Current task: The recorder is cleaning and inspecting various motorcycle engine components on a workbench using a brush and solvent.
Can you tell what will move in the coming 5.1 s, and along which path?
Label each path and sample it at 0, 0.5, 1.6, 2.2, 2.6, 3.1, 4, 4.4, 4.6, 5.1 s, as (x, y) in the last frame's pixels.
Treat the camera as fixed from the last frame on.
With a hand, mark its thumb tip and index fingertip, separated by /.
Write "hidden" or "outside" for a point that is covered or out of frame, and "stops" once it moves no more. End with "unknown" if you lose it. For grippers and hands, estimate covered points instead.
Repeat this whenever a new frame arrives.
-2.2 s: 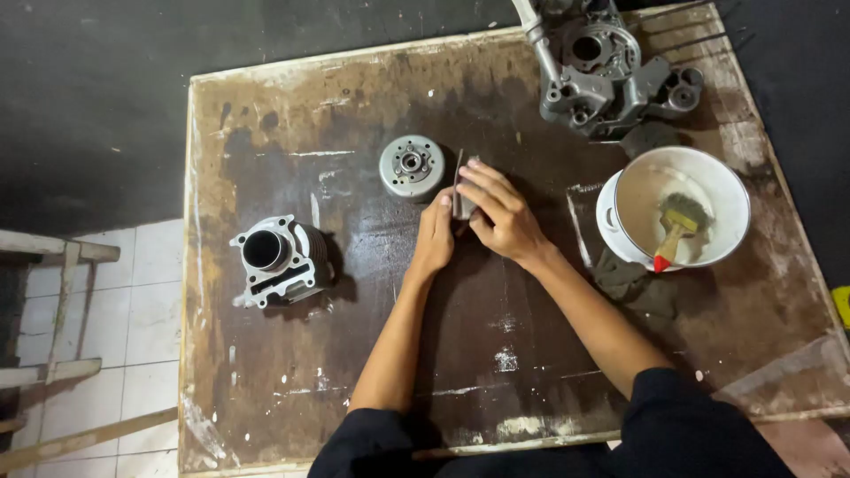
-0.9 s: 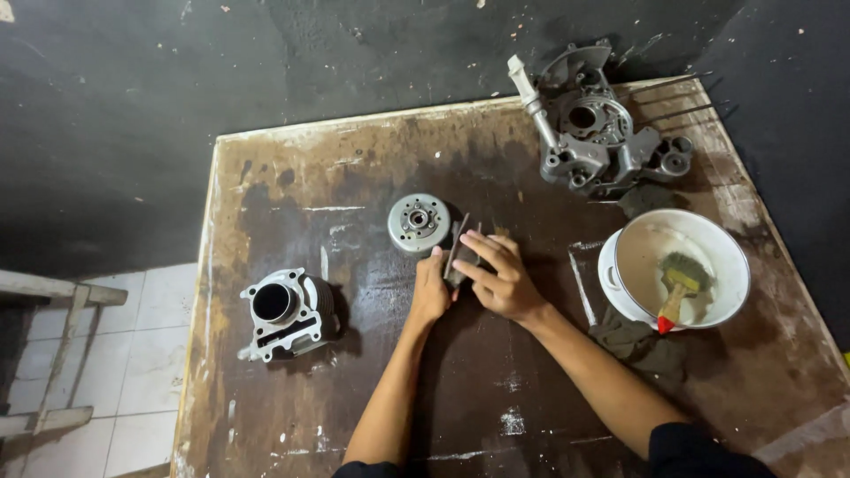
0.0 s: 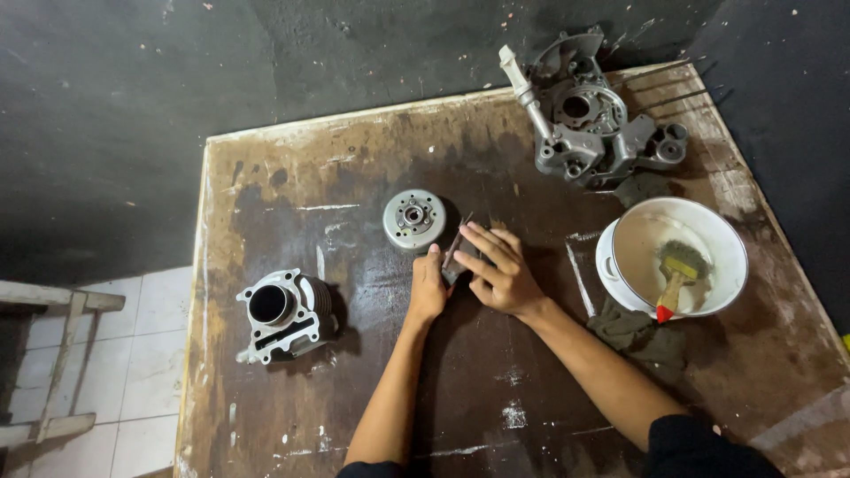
folded piece of sandpaper: (458, 243) (459, 246) (447, 250) (453, 245) (462, 232) (450, 259) (453, 237) (465, 232) (460, 244) (452, 247)
left hand: (432, 246)/(454, 271) (433, 247)/(456, 272) (439, 264)/(440, 245) (446, 263)/(455, 255) (442, 256)/(457, 272) (458, 273)/(459, 272) (438, 257)/(455, 272) stops
right hand: (475, 270)/(458, 253) (475, 267)/(462, 242) (463, 268)/(456, 236) (465, 274)/(448, 258) (479, 257)/(468, 225) (466, 282)/(451, 261) (475, 259)/(462, 231) (478, 257)/(471, 227) (470, 265)/(459, 252) (473, 266)/(456, 246)

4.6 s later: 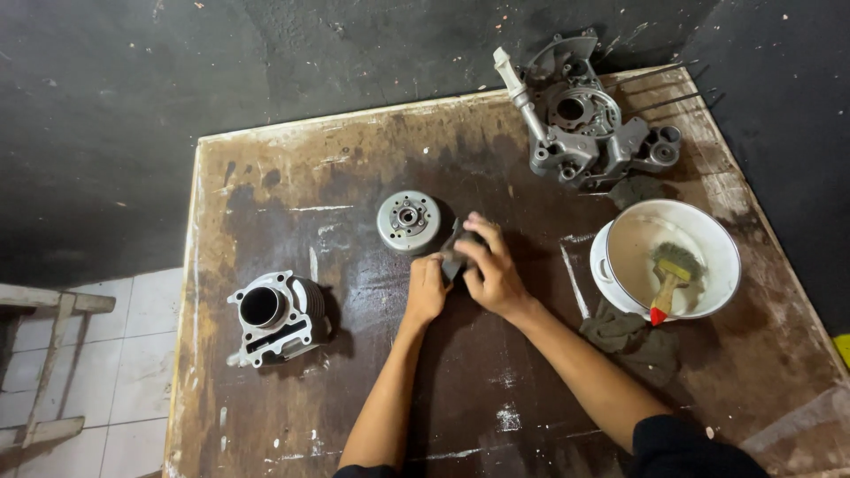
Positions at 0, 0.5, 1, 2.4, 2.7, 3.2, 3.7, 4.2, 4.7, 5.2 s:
curved metal brake shoe: (452, 263) (445, 269) (452, 261) (450, 269) (447, 270) (451, 268) (454, 258) (444, 252) (422, 269) (420, 265)
folded piece of sandpaper: (458, 243) (451, 246) (453, 237) (454, 252) (447, 255) (449, 243) (452, 228) (464, 236) (444, 252) (443, 250)
left hand: (435, 256)/(456, 267) (436, 257)/(452, 266) (448, 268)/(440, 254) (437, 258)/(458, 267) (438, 256)/(458, 259) (438, 260)/(454, 273) (438, 255)/(455, 270) (452, 258)/(459, 258) (439, 261)/(436, 247) (434, 260)/(430, 257)
right hand: (469, 264)/(458, 251) (471, 265)/(455, 244) (470, 264)/(460, 232) (461, 275)/(454, 246) (462, 273)/(451, 246) (465, 261)/(462, 228) (463, 265)/(454, 230) (468, 262)/(455, 234) (458, 281)/(447, 251) (453, 275)/(448, 244)

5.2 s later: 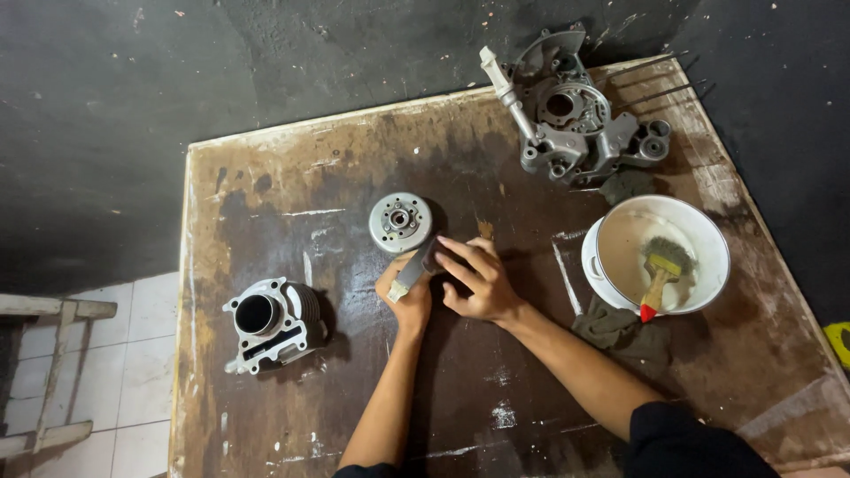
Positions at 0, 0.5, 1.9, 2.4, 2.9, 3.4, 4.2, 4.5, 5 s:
curved metal brake shoe: (412, 270) (439, 269) (450, 288) (453, 280) (449, 289) (443, 292) (451, 285) stops
folded piece of sandpaper: (433, 255) (458, 242) (445, 258) (452, 245) (440, 267) (440, 275) (443, 256) (443, 255) (445, 269)
left hand: (426, 263)/(422, 261) (468, 270)/(452, 254) (447, 269)/(459, 271) (449, 262)/(466, 269) (446, 268)/(463, 262) (448, 268)/(464, 265) (449, 269)/(467, 272) (451, 268)/(467, 272) (449, 273)/(460, 258)
right hand: (445, 279)/(438, 249) (475, 246)/(466, 232) (464, 284)/(451, 245) (464, 278)/(454, 246) (455, 312)/(439, 277) (455, 313)/(443, 270) (458, 291)/(452, 246) (459, 290)/(455, 245) (461, 310)/(446, 264)

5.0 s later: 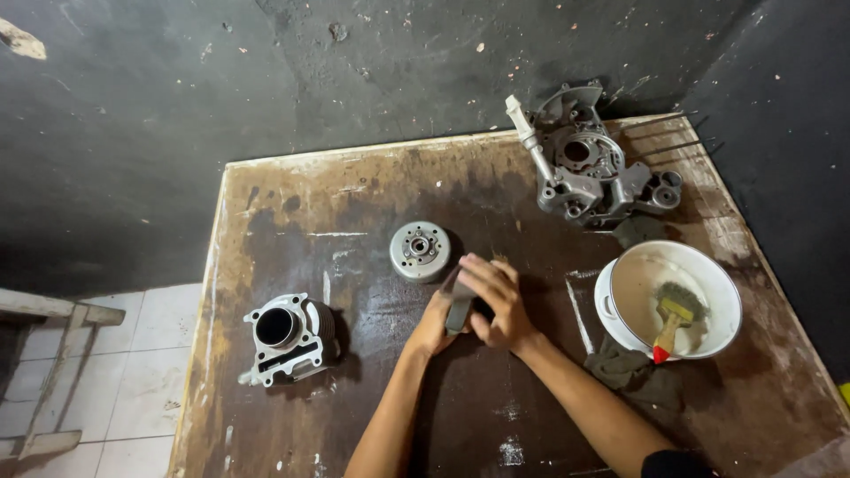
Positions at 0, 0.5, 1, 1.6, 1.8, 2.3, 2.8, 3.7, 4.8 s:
left hand: (460, 289)/(471, 276) (457, 283)/(476, 286) (462, 286)/(475, 295) (460, 282)/(477, 289) (460, 287)/(473, 288) (456, 291)/(469, 295) (459, 288)/(474, 292) (458, 287)/(474, 284) (456, 283)/(474, 296)
right hand: (472, 321)/(459, 277) (467, 325)/(462, 276) (470, 301)/(465, 264) (469, 312)/(462, 268) (475, 331)/(463, 279) (471, 313)/(466, 268) (477, 328)/(464, 276) (476, 317)/(466, 270) (477, 309)/(468, 266)

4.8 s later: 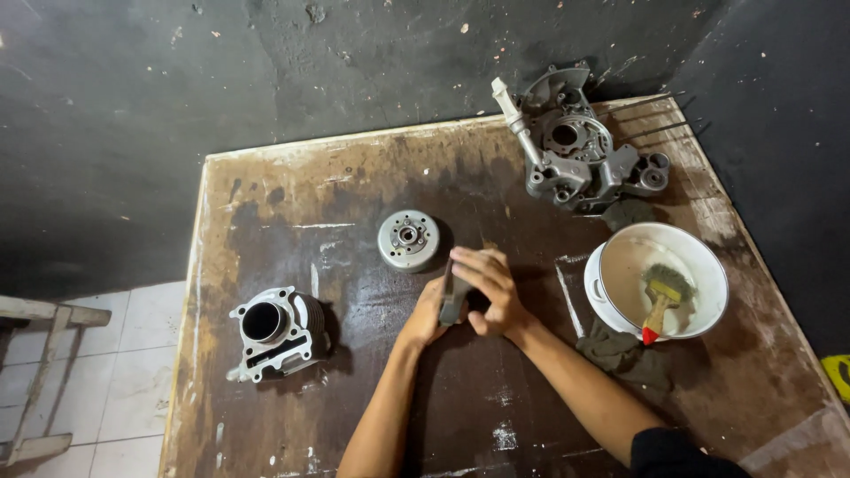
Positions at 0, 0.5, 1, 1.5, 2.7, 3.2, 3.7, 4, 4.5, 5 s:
curved metal brake shoe: (453, 297) (450, 292) (452, 298) (459, 294) (460, 287) stops
folded piece of sandpaper: (454, 278) (455, 258) (461, 279) (465, 263) (468, 254) (469, 247) (559, 220) (655, 266) (650, 260) (619, 261)
right hand: (470, 300)/(460, 257) (466, 293)/(456, 253) (481, 292)/(460, 263) (474, 270)/(463, 249) (484, 258)/(468, 248) (481, 259)/(466, 246) (570, 235)/(575, 233) (663, 283)/(668, 270) (662, 263)/(662, 268) (633, 282)/(625, 272)

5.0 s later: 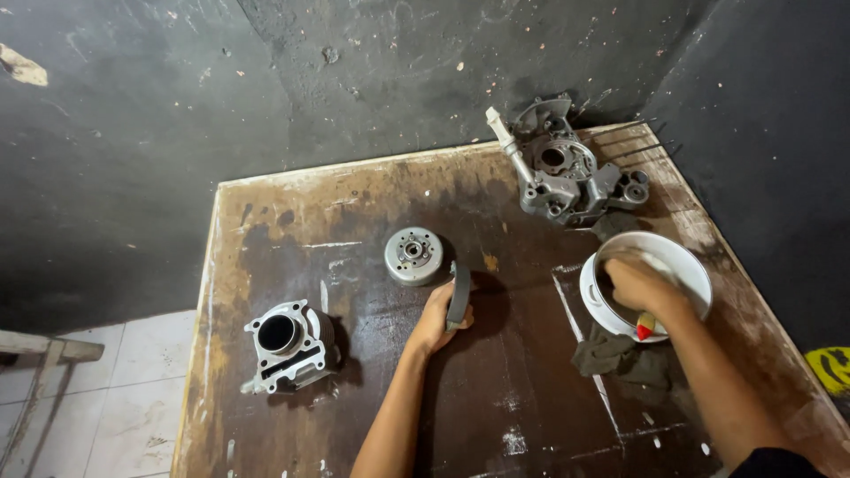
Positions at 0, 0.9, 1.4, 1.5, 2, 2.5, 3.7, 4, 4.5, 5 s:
curved metal brake shoe: (460, 292) (459, 291) (459, 293) (460, 293) (453, 291) (452, 292) (450, 294) (452, 295) (456, 305) (449, 311)
folded piece of sandpaper: (607, 271) (641, 252) (630, 240) (630, 245) (543, 250) (603, 304) (457, 276) (457, 276) (458, 279) (452, 295)
paintbrush with red-tipped handle: (649, 313) (649, 313) (649, 313) (649, 313) (649, 313) (637, 328) (669, 305) stops
left hand: (456, 279)/(469, 292) (455, 278)/(470, 291) (457, 282)/(471, 290) (458, 282)/(471, 290) (445, 276)/(461, 293) (445, 276)/(463, 290) (445, 280)/(462, 270) (448, 281)/(468, 281) (456, 288)/(473, 294) (444, 280)/(465, 277)
right hand: (621, 289)/(614, 281) (639, 258)/(633, 251) (625, 262)/(624, 252) (629, 257)/(634, 246) (546, 252)/(542, 237) (613, 343)/(592, 301) (457, 301)/(451, 270) (469, 290)/(458, 260) (458, 306)/(450, 275) (453, 333)/(445, 299)

